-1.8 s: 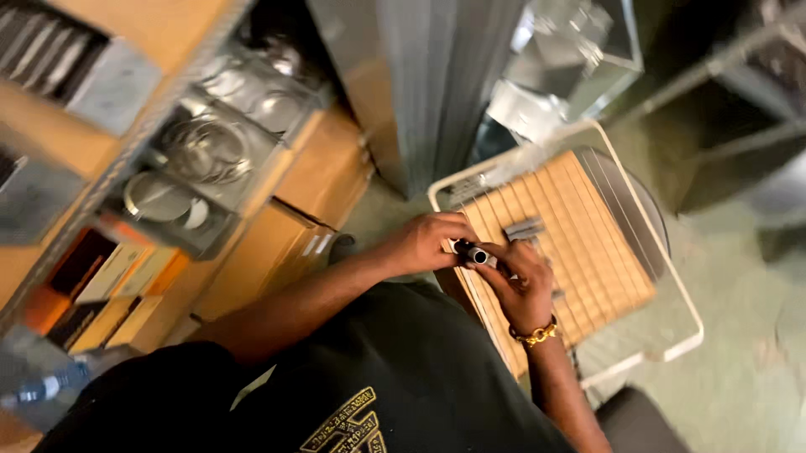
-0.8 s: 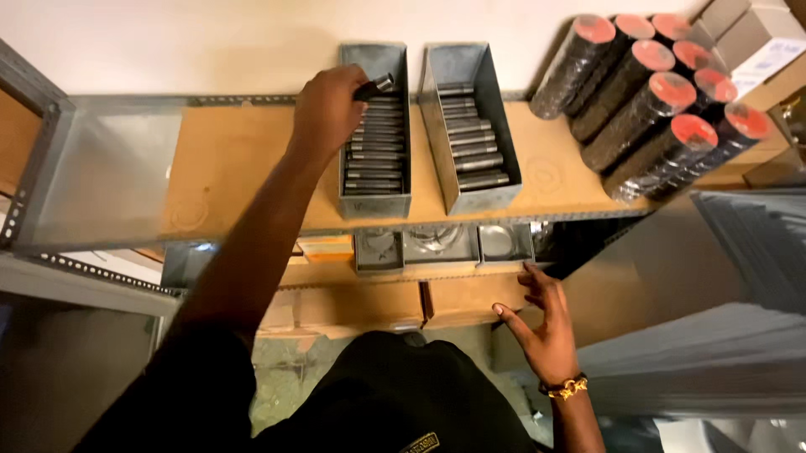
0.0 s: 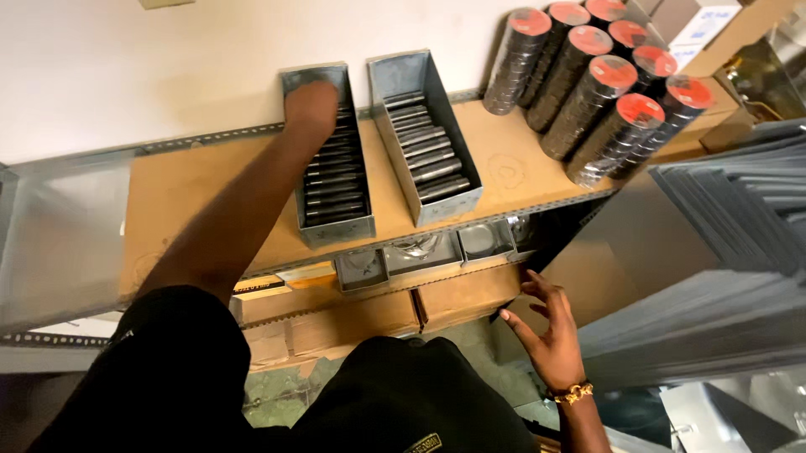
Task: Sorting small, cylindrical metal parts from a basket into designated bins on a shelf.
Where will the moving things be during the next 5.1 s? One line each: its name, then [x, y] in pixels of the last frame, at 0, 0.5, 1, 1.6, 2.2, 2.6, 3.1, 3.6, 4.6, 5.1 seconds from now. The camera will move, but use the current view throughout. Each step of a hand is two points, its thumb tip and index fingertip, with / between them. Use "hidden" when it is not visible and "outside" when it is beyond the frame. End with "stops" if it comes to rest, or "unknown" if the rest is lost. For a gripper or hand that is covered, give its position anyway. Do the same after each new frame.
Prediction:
short black metal pipe: hidden hidden outside outside outside outside outside outside [326, 109] hidden
left hand: [319, 116]/[324, 121] [513, 229]/[511, 231] outside outside outside outside outside outside [329, 127]/[317, 120] [334, 125]/[340, 120]
right hand: [506, 314]/[527, 272] [548, 397]/[582, 368] outside outside outside outside outside outside outside outside

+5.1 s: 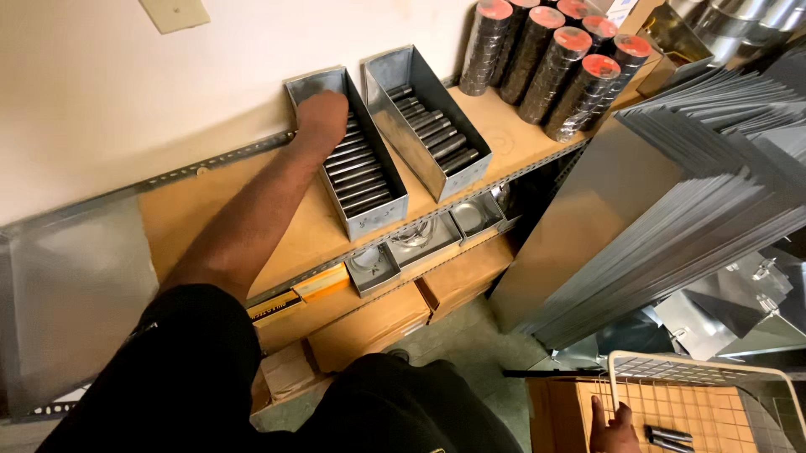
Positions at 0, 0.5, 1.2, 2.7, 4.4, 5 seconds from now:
short black metal pipe: [650, 451] [650, 451] [650, 451] [653, 448] [345, 141] hidden
left hand: [332, 126]/[336, 121] [365, 120]/[351, 117] outside outside [342, 168]/[330, 167] [314, 142]/[310, 152]
right hand: [594, 395]/[615, 408] [607, 416]/[619, 426] outside outside [577, 360]/[611, 367] unknown

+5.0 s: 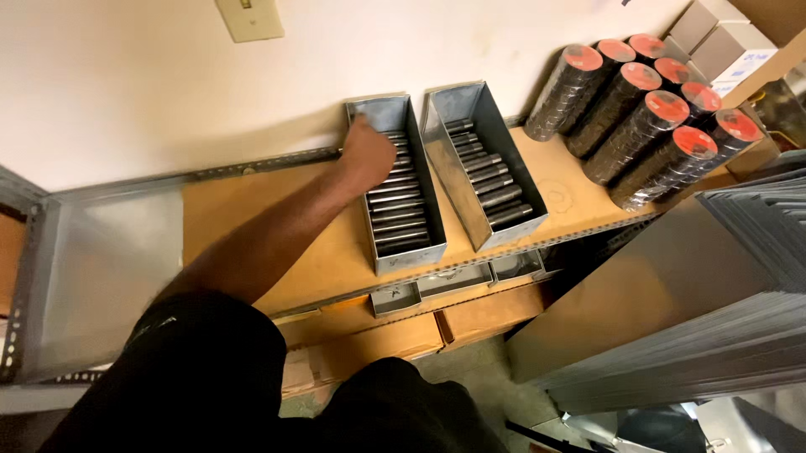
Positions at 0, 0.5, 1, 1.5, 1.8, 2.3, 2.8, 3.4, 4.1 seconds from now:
short black metal pipe: outside outside outside outside outside outside outside outside [568, 397]
left hand: [378, 159]/[371, 168] [480, 210]/[473, 200] outside outside outside outside outside outside [573, 423]/[578, 397]

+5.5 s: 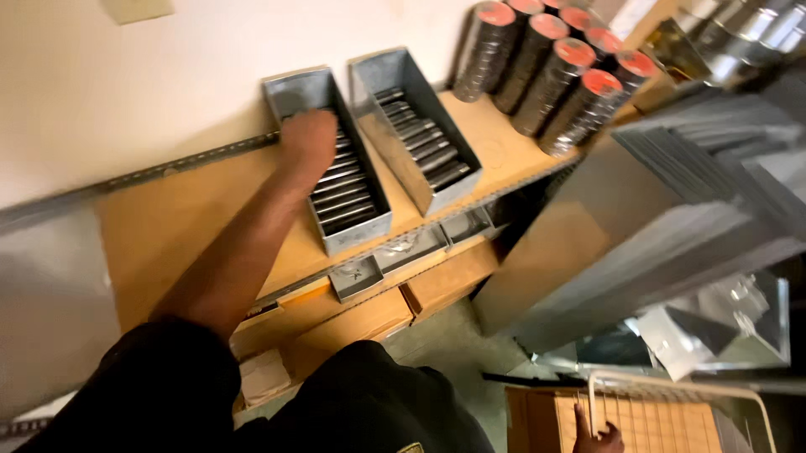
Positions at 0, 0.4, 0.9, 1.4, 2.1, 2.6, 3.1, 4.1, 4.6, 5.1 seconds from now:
short black metal pipe: outside outside outside outside outside outside outside [336, 158] hidden hidden
left hand: [323, 135]/[324, 141] [474, 250]/[475, 249] outside outside outside outside outside [343, 174]/[334, 172] [326, 148]/[321, 153] [322, 145]/[319, 153]
right hand: [573, 405]/[612, 418] outside outside outside outside outside outside outside unknown

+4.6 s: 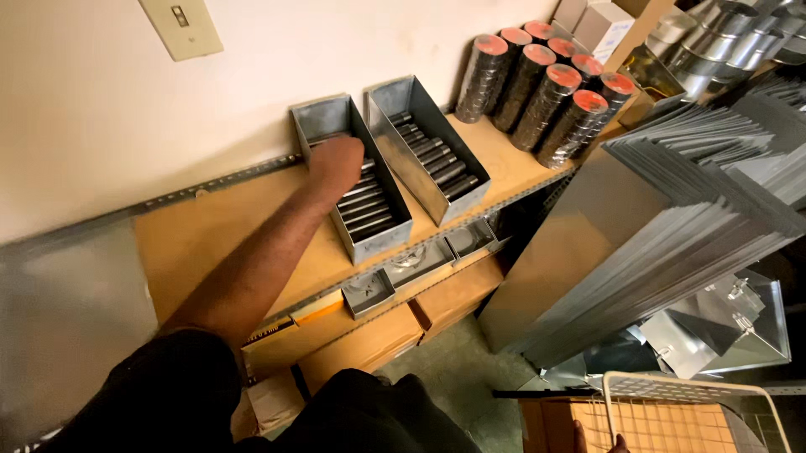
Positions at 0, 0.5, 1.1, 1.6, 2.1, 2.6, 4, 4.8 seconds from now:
short black metal pipe: outside outside outside outside outside outside [519, 357] [350, 163]
left hand: [355, 164]/[351, 168] [352, 160]/[350, 167] [538, 372]/[541, 368] outside outside outside [517, 352]/[516, 359] [346, 173]/[341, 165]

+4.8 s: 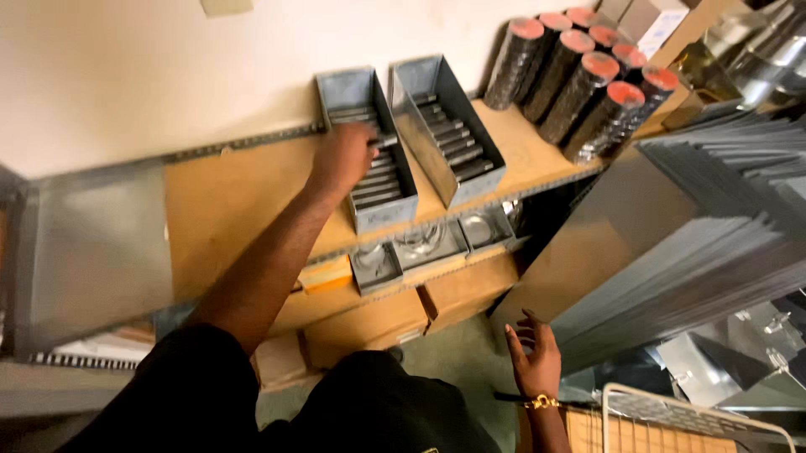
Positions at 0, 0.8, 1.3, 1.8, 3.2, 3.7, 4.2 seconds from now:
left hand: [377, 152]/[373, 144] [363, 148]/[364, 150] [548, 358]/[542, 347] outside outside outside outside
right hand: [509, 330]/[522, 311] [511, 315]/[526, 300] [572, 447]/[597, 436] outside outside outside outside

